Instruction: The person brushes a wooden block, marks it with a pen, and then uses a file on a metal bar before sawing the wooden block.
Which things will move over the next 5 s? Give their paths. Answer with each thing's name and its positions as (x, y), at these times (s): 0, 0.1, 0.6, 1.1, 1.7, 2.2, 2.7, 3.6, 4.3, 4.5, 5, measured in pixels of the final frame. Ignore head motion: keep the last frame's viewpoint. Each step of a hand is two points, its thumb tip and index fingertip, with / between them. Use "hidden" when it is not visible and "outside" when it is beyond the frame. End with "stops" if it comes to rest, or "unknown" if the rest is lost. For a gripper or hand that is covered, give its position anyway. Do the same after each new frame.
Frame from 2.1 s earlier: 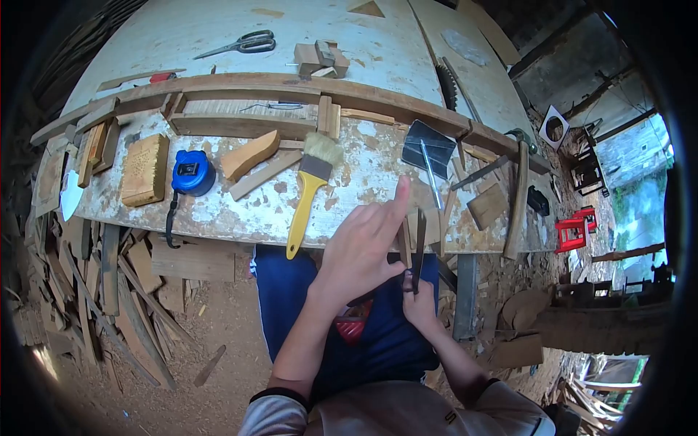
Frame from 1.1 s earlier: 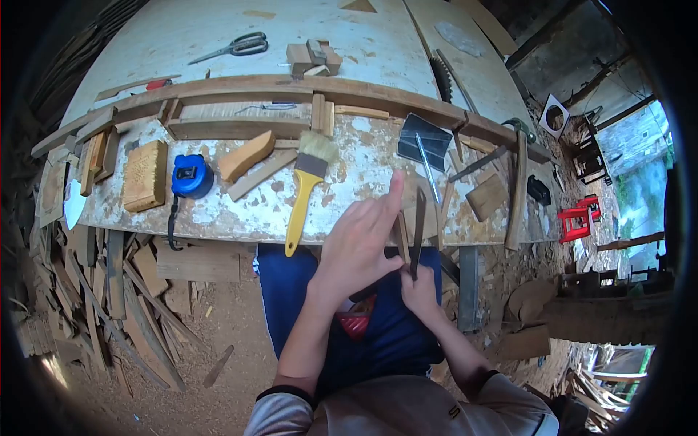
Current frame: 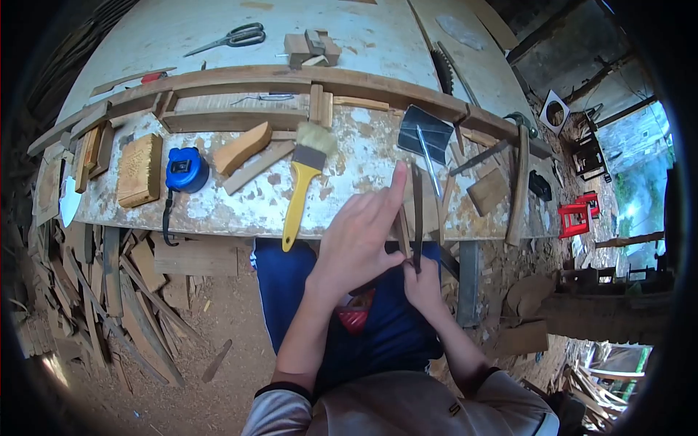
small hand saw with dark blade: (419, 220) (417, 242) (419, 224) (419, 230) (419, 222) (415, 236) (416, 233) (413, 241) (417, 217) (417, 237) (411, 246)
right hand: (406, 259)/(404, 265) (405, 260)/(404, 266) (409, 259)/(409, 264) (406, 257)/(404, 264) (405, 257)/(403, 259) (404, 258)/(403, 260) (404, 260)/(401, 255) (401, 259)/(400, 262) (405, 258)/(404, 262) (403, 260)/(400, 261) (398, 280)/(401, 290)

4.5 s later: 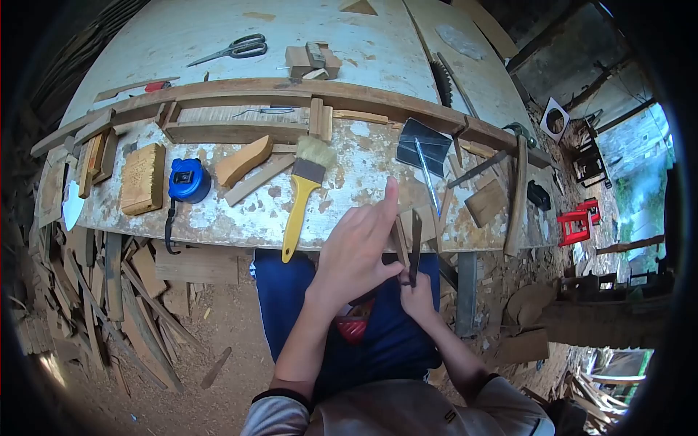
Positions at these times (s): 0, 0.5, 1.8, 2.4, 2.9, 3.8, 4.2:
left hand: (396, 265)/(386, 171) (396, 258)/(393, 171) (413, 267)/(408, 203) (409, 269)/(409, 204) (411, 269)/(411, 206) (411, 269)/(409, 212) (410, 269)/(408, 212)
right hand: (402, 271)/(399, 272) (397, 291)/(399, 301) (403, 301)/(400, 298) stops

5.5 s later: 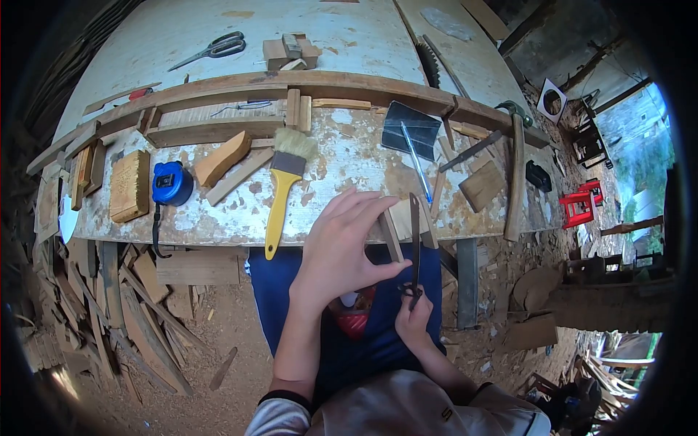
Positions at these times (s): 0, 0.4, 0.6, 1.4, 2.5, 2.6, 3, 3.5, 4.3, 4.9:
small hand saw with dark blade: (416, 246) (416, 247) (417, 246) (419, 243) (419, 240) (419, 241) (420, 241) (420, 243) (420, 240) (419, 223)
left hand: (402, 260)/(395, 199) (402, 260)/(394, 199) (401, 260)/(394, 200) (399, 257)/(394, 200) (403, 260)/(393, 200) (403, 260)/(394, 200) (401, 262)/(396, 201) (400, 264)/(400, 202) (398, 262)/(396, 196) (397, 263)/(390, 181)
right hand: (404, 290)/(402, 287) (405, 291)/(403, 288) (406, 291)/(403, 288) (408, 288)/(406, 285) (407, 288)/(405, 286) (408, 289)/(405, 287) (407, 292)/(404, 290) (405, 292)/(403, 293) (400, 283)/(400, 287) (402, 273)/(401, 279)

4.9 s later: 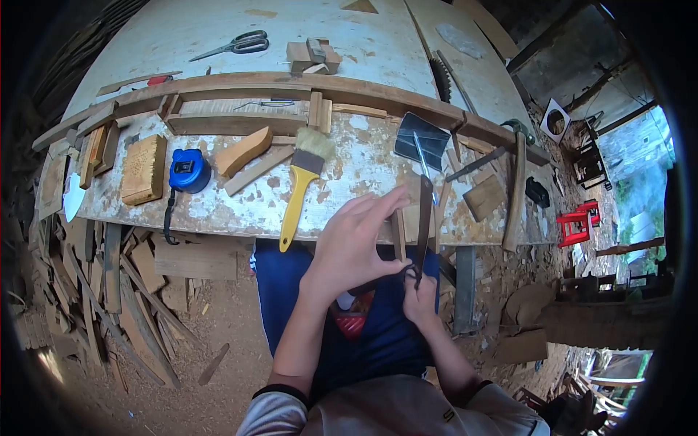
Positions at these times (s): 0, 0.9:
left hand: (404, 262)/(404, 185) (405, 265)/(386, 157)

